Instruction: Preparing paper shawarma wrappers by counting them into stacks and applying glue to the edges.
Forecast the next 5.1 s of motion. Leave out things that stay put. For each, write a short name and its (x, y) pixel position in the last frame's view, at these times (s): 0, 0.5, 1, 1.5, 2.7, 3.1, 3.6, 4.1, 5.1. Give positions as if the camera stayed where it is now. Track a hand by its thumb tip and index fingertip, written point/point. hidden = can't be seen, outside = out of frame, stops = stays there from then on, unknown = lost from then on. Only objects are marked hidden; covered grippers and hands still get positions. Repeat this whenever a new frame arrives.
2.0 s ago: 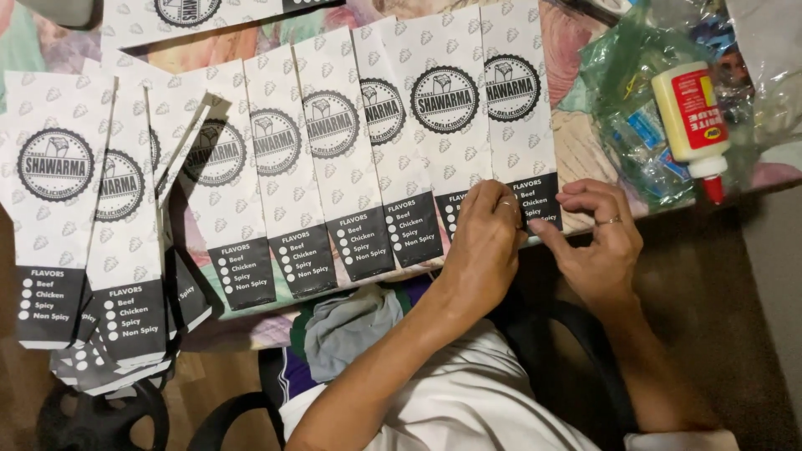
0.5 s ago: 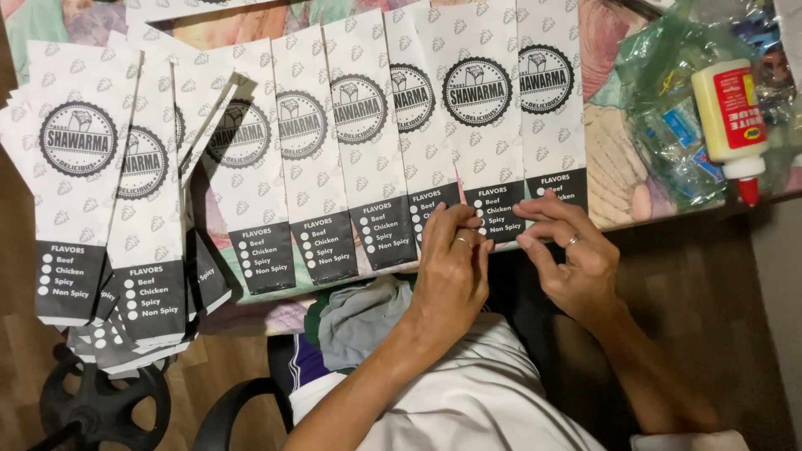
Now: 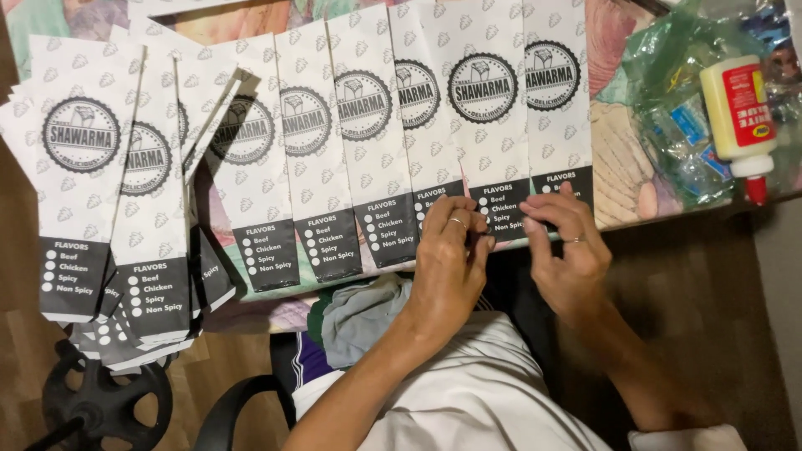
shawarma paper wrapper: (425, 124) (425, 124) (425, 124) (425, 127) (428, 136) (426, 136) (427, 135) (411, 136) (404, 136)
left hand: (488, 240)/(481, 235) (500, 237)/(481, 226) (486, 235)/(488, 233) (437, 262)/(434, 247) (435, 249)/(429, 247) (463, 242)/(436, 230) (434, 250)/(435, 238) (382, 277)/(379, 265) (385, 269)/(384, 268)
right hand: (524, 215)/(529, 212) (529, 214)/(525, 212) (531, 214)/(522, 207) (455, 254)/(456, 231) (452, 238)/(470, 230) (462, 233)/(470, 226) (452, 238)/(468, 222) (452, 238)/(441, 216) (414, 259)/(414, 259)

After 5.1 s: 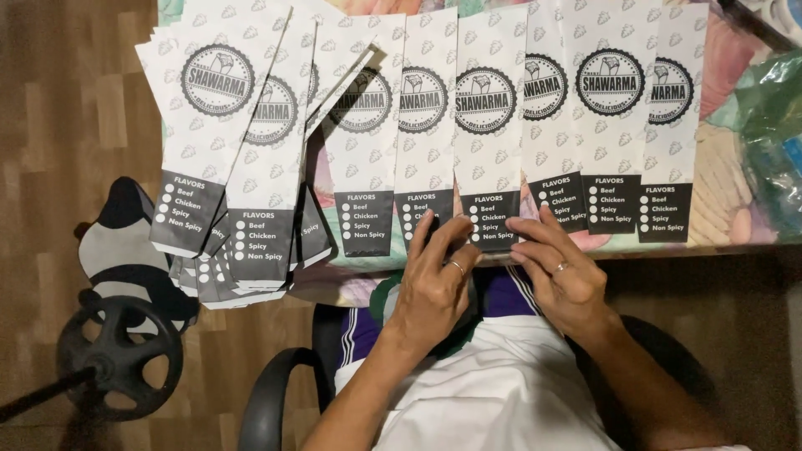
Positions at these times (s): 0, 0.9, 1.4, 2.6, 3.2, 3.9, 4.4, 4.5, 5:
shawarma paper wrapper: (489, 130) (492, 133) (490, 134) (522, 129) stops
shawarma paper wrapper: (425, 134) (425, 134) (425, 134) (447, 138) (450, 134) (448, 135) (450, 134) (451, 135) (446, 140)
left hand: (478, 253)/(475, 253) (481, 235)/(472, 243) (478, 241)/(478, 235) (459, 258)/(461, 241) (448, 253)/(445, 252) (440, 243)/(445, 237) (445, 238)/(441, 227) (446, 237)/(443, 226) (424, 251)/(441, 224)
right hand: (509, 248)/(508, 248) (511, 234)/(513, 228) (493, 237)/(511, 224) (477, 256)/(475, 245) (482, 243)/(482, 245) (481, 236)/(486, 231) (481, 237)/(488, 231) (465, 239)/(484, 228) (483, 239)/(484, 228)

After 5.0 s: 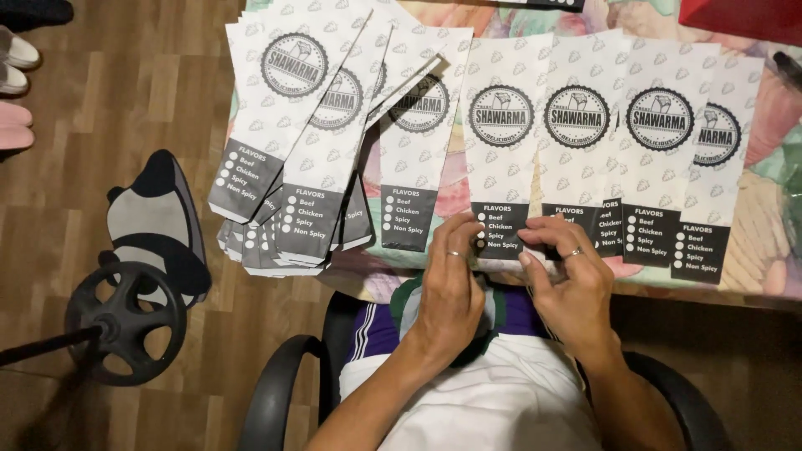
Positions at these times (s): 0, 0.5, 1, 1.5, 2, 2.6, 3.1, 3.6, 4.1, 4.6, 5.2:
shawarma paper wrapper: (501, 148) (546, 147) (546, 147) (546, 147) (546, 147) (546, 147) (546, 147) (546, 147) (546, 147) (546, 147) hidden
shawarma paper wrapper: (416, 138) (479, 146) (479, 145) (475, 147) (472, 147) (473, 153) (470, 152) (468, 153) (472, 146) (477, 147) hidden
left hand: (464, 249)/(486, 225) (533, 256)/(502, 207) (450, 262)/(448, 234) (446, 263)/(446, 250) (447, 250)/(444, 252) (438, 248)/(443, 236) (433, 241)/(431, 228) (451, 246)/(428, 223) (439, 240)/(429, 222) (425, 242)/(425, 216) (581, 192)/(523, 121)
right hand: (520, 249)/(524, 237) (553, 249)/(545, 237) (476, 270)/(480, 251) (481, 269)/(482, 252) (481, 253)/(484, 256) (486, 253)/(483, 247) (483, 251)/(481, 238) (479, 251)/(486, 243) (480, 248)/(487, 240) (520, 254)/(526, 226) (556, 211)/(601, 144)

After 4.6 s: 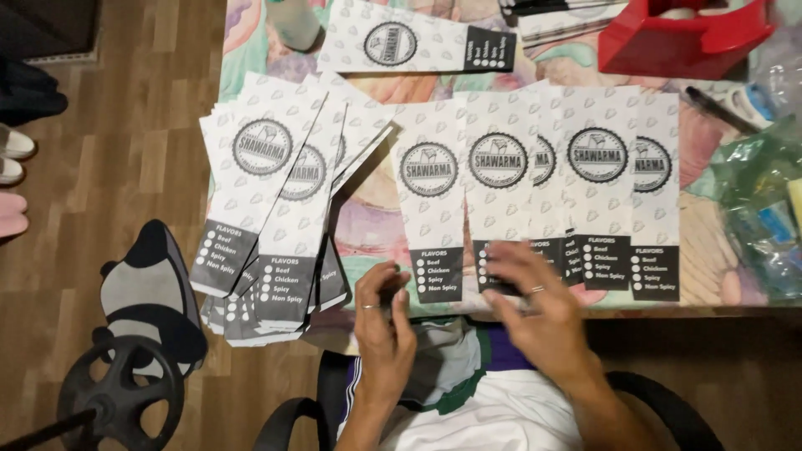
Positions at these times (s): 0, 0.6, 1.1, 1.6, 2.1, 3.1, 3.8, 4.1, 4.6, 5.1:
stack of shawarma paper wrappers: hidden (510, 194) (517, 199) (517, 199) (517, 199) (517, 199) (515, 204) (501, 199) (506, 205) (502, 210)
left hand: (397, 292)/(393, 269) (530, 231)/(470, 172) (435, 330)/(437, 289) (410, 342)/(413, 335) (424, 356)/(412, 328) (412, 356)/(398, 358) (456, 262)/(425, 216) (488, 230)/(450, 189) (488, 238)/(456, 207) (469, 242)/(435, 212)
right hand: (486, 293)/(486, 267) (518, 247)/(547, 182) (513, 354)/(493, 317) (446, 338)/(429, 333) (435, 339)/(439, 326) (466, 331)/(457, 329) (558, 228)/(598, 192) (539, 196)/(580, 150) (514, 232)/(550, 191) (519, 232)/(536, 165)

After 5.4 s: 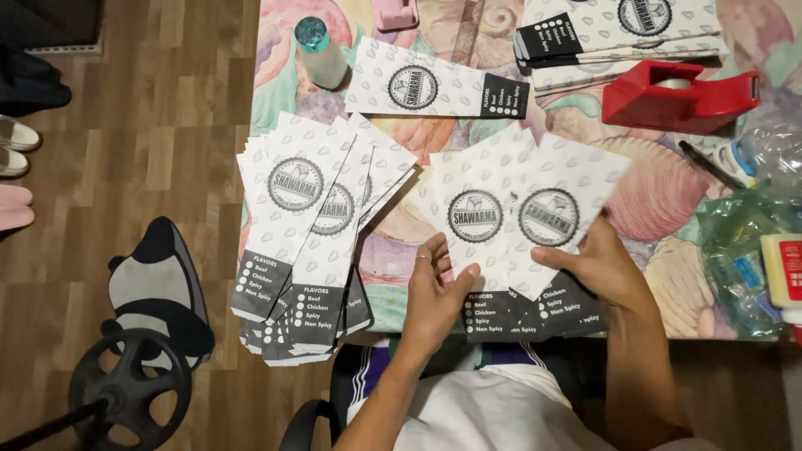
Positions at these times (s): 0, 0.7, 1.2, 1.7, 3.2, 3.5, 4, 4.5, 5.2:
stack of shawarma paper wrappers: (516, 238) (504, 231) (500, 232) (499, 230) (512, 260) (519, 259) (508, 264) (506, 268) (505, 271)
left hand: (476, 267)/(441, 239) (492, 269)/(462, 236) (491, 248)/(478, 216) (492, 236)/(474, 190) (468, 254)/(460, 217) (475, 257)/(459, 219) (473, 259)/(455, 217) (470, 261)/(455, 219) (481, 267)/(459, 217)
right hand: (536, 258)/(543, 208) (520, 270)/(542, 224) (571, 268)/(571, 251) (588, 325)/(610, 235) (639, 278)/(643, 272) (659, 278)/(659, 272) (634, 283)/(638, 278) (634, 284)/(638, 276) (627, 289)/(630, 279)

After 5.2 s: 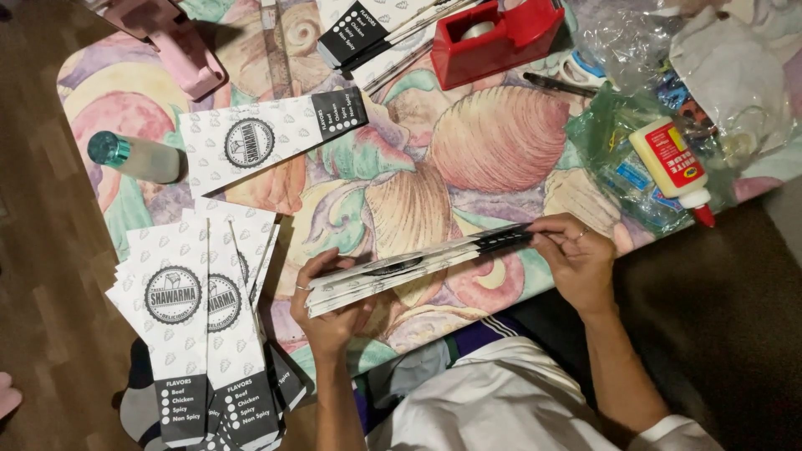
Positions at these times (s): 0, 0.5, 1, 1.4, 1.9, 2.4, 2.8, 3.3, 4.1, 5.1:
right hand: (534, 236)/(530, 227) (543, 226)/(538, 218) (532, 231)/(534, 223) (532, 232)/(539, 225) (537, 230)/(537, 220) (533, 232)/(539, 212) (538, 230)/(531, 224) (538, 231)/(532, 227) (503, 254)/(541, 196) (520, 255)/(533, 211)

